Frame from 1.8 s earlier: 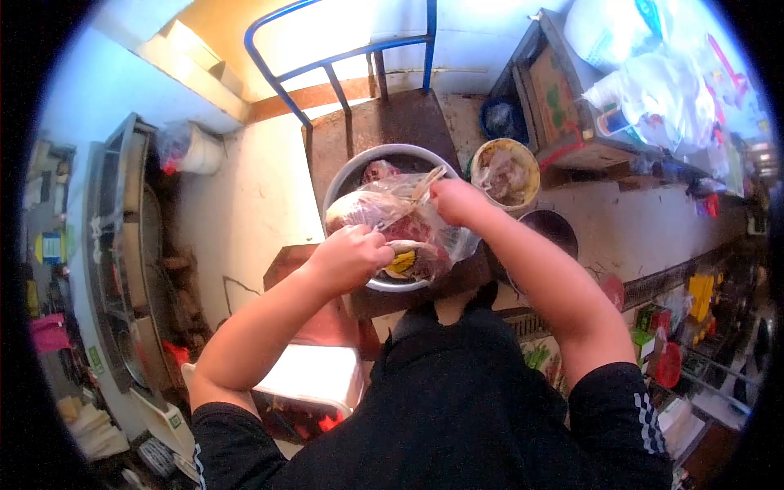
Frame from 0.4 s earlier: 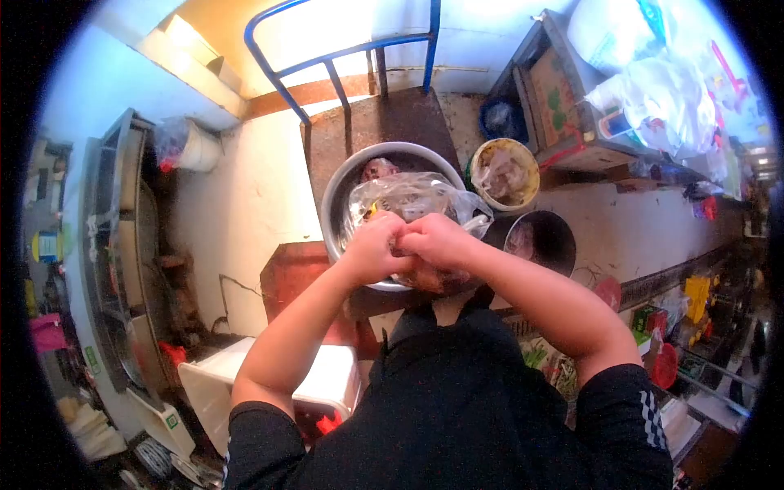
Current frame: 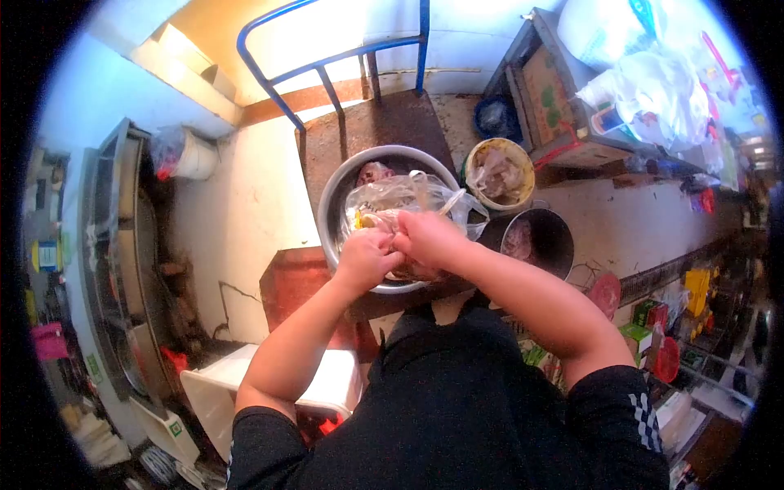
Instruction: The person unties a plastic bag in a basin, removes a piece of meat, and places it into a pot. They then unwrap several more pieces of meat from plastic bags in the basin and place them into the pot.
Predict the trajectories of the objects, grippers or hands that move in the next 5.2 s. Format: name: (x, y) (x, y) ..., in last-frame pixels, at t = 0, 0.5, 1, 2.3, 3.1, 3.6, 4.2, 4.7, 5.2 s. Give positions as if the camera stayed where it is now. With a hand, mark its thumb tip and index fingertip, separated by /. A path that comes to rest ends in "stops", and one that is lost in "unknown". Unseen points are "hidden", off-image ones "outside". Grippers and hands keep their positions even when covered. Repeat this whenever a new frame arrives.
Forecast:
dark red slab of meat: (414, 263) (404, 252) (409, 251) (430, 277) (423, 238) (402, 232) (401, 249) (413, 243) (392, 239)
small clear bag with yellow label: (407, 251) (409, 249) (406, 248) (429, 271) (422, 224) (420, 201) (433, 229) (435, 231) (433, 236)
left hand: (400, 256)/(383, 253) (406, 276)/(383, 280) (377, 290)/(367, 294) (404, 298)/(412, 270) (436, 276)/(424, 242) (408, 270)/(401, 235) (384, 287)/(386, 249) (406, 272)/(408, 241) (366, 263)/(359, 232)
right hand: (394, 239)/(404, 235) (410, 201)/(421, 206) (424, 199)/(429, 208) (387, 248)/(400, 243) (398, 183)/(416, 195) (418, 279)/(419, 248) (427, 278)/(420, 276) (451, 276)/(452, 267) (487, 237)/(492, 233)

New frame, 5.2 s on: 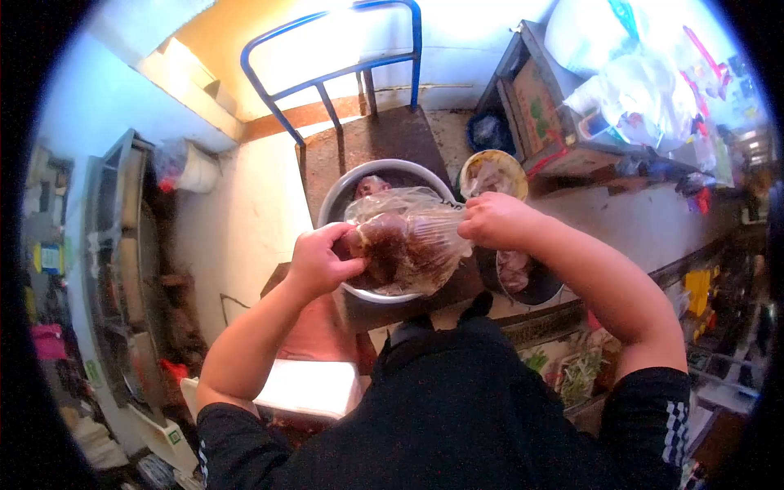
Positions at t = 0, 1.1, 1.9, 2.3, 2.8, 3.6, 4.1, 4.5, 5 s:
dark red slab of meat: (390, 249) (277, 234) (354, 256) (502, 257) (522, 261) stops
small clear bag with yellow label: (429, 245) (511, 204) (493, 183) stops
large clear plastic bag: (398, 203) (398, 203) (398, 203) (398, 203) (398, 203) (398, 203) (379, 204) (385, 217) (399, 212)
left hand: (362, 260)/(355, 232) (239, 243)/(232, 228) (382, 251)/(372, 237) (564, 260)/(569, 241) (477, 281)/(473, 273) (375, 284)/(367, 277) (409, 260)/(409, 260) (360, 253)/(359, 256) (446, 258)/(445, 247)
right hand: (475, 237)/(480, 233) (550, 194)/(553, 192) (536, 180)/(539, 171) (605, 266)/(602, 267) (598, 340)/(597, 342) (461, 253)/(474, 223) (403, 243)/(418, 237) (410, 245)/(423, 233) (426, 229)/(418, 226)

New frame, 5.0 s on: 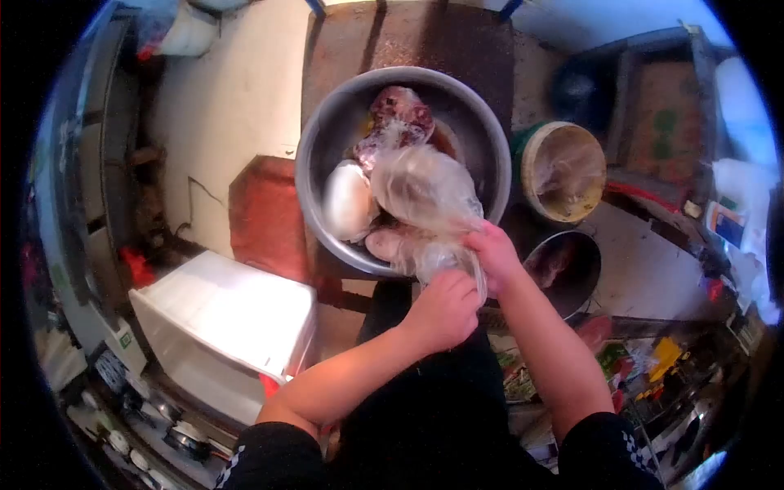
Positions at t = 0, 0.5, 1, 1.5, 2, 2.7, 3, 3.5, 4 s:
large clear plastic bag: (429, 206) (602, 257) (570, 171) stops
large red meat chunk with fat: hidden (427, 186) (427, 186) (427, 186) (427, 186) (427, 186) (424, 185) (420, 186) (443, 181)
pink piece of meat: (390, 244) (390, 244) (390, 244) (407, 235) (409, 235) (408, 234) (408, 234) (409, 234) (422, 236)
left hand: (472, 311)/(479, 294) (457, 315)/(454, 291) (400, 286)/(392, 274) (388, 248)/(369, 234) (379, 247)/(371, 238) (379, 249)/(372, 238) (381, 253)/(375, 241) (383, 254)/(378, 243) (389, 253)/(385, 240)
right hand: (461, 239)/(451, 224) (645, 258)/(640, 242) (515, 214)/(523, 199) (423, 225)/(443, 210) (438, 196)/(445, 200) (427, 192)/(428, 193) (435, 191)/(435, 188) (445, 177)/(440, 175) (469, 188)/(461, 187)

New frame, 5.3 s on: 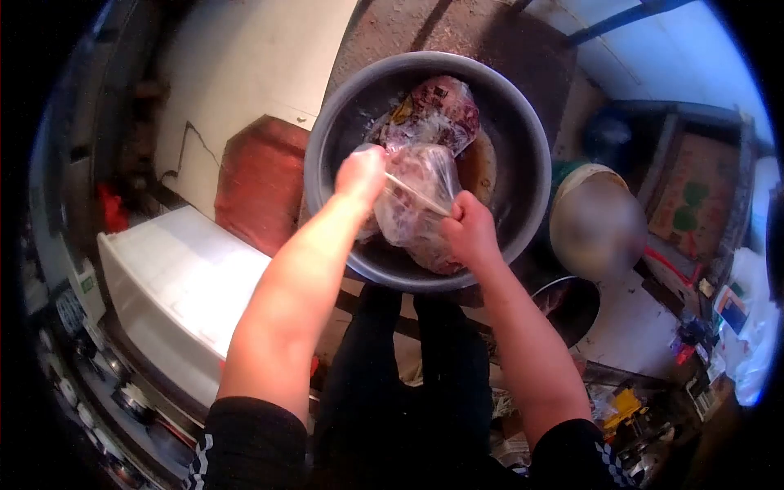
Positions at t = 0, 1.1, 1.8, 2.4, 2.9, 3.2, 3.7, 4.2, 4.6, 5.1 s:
large red meat chunk with fat: (416, 196) (424, 175) (424, 191) (427, 178) (444, 181) (451, 188) (443, 239) (577, 336) (550, 299) (550, 299)
crumpled stained clear bag: (419, 190) (436, 183) (437, 201) (449, 209) (500, 162) (506, 167) (483, 160) (483, 160) (483, 160) (483, 182)
left hand: (383, 157)/(384, 159) (411, 233)/(405, 227) (388, 226)/(381, 191) (403, 172)/(411, 153) (408, 176)/(425, 153) (409, 180)/(429, 159) (408, 234)/(428, 209) (532, 320)/(530, 288) (444, 216)/(424, 188) (480, 245)/(482, 241)
right hand: (447, 219)/(459, 215) (433, 242)/(438, 236) (481, 240)/(479, 232) (486, 242)/(486, 238) (507, 228)/(501, 218) (515, 215)/(516, 204) (506, 220)/(512, 189) (582, 363)/(589, 341) (559, 325)/(571, 321) (531, 255)/(545, 233)

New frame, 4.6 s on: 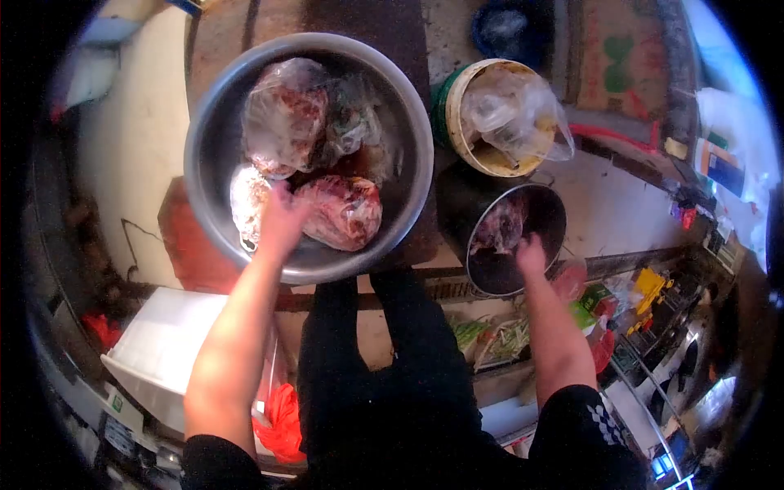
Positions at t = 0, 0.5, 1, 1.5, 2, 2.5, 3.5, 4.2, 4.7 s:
crumpled stained clear bag: (353, 122) (352, 143) (330, 144) stops
pink piece of meat: (339, 211) (339, 211) (317, 215) (331, 204) (332, 202) (305, 200) (309, 193) (309, 190) (317, 190)
thin knotted clear bag: (339, 211) (339, 211) (317, 215) (331, 204) (331, 205) (305, 200) (310, 200) (310, 194) (316, 194)
left hand: (313, 202)/(288, 183) (374, 207)/(379, 201) (283, 226)/(237, 210) (281, 225)/(245, 208) (326, 224)/(330, 226) (333, 205)/(335, 209) (316, 231)/(318, 238) (314, 218)/(314, 201) (301, 218)/(299, 205)
right hand: (520, 247)/(534, 237) (419, 198)/(423, 167) (340, 196)/(347, 174) (361, 217)/(366, 187) (365, 207)/(364, 185) (358, 210)/(353, 192) (331, 213)/(331, 230) (326, 225)/(333, 240) (322, 240)/(324, 222)

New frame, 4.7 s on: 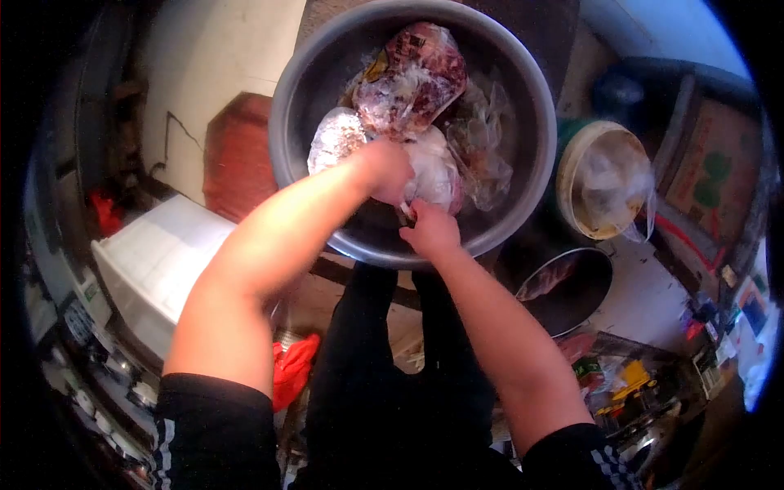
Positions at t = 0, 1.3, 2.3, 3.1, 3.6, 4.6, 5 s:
pink piece of meat: (429, 174) (396, 131) (400, 123) (404, 139) (413, 161) (413, 198) (433, 238)
thin knotted clear bag: (426, 178) (397, 120) (420, 123) (399, 110) (385, 124) (402, 171) (427, 207)
left hand: (398, 194)/(398, 179) (371, 155)/(364, 115) (374, 87)/(402, 96) (382, 97)/(376, 95) (370, 113)/(373, 120) (366, 140)/(381, 148) (407, 165)/(396, 123)
right hand: (407, 226)/(414, 207) (433, 146)/(442, 127) (386, 151)/(412, 124) (404, 136)/(431, 128) (423, 158)/(427, 142) (423, 228)/(435, 225) (441, 278)/(450, 278)

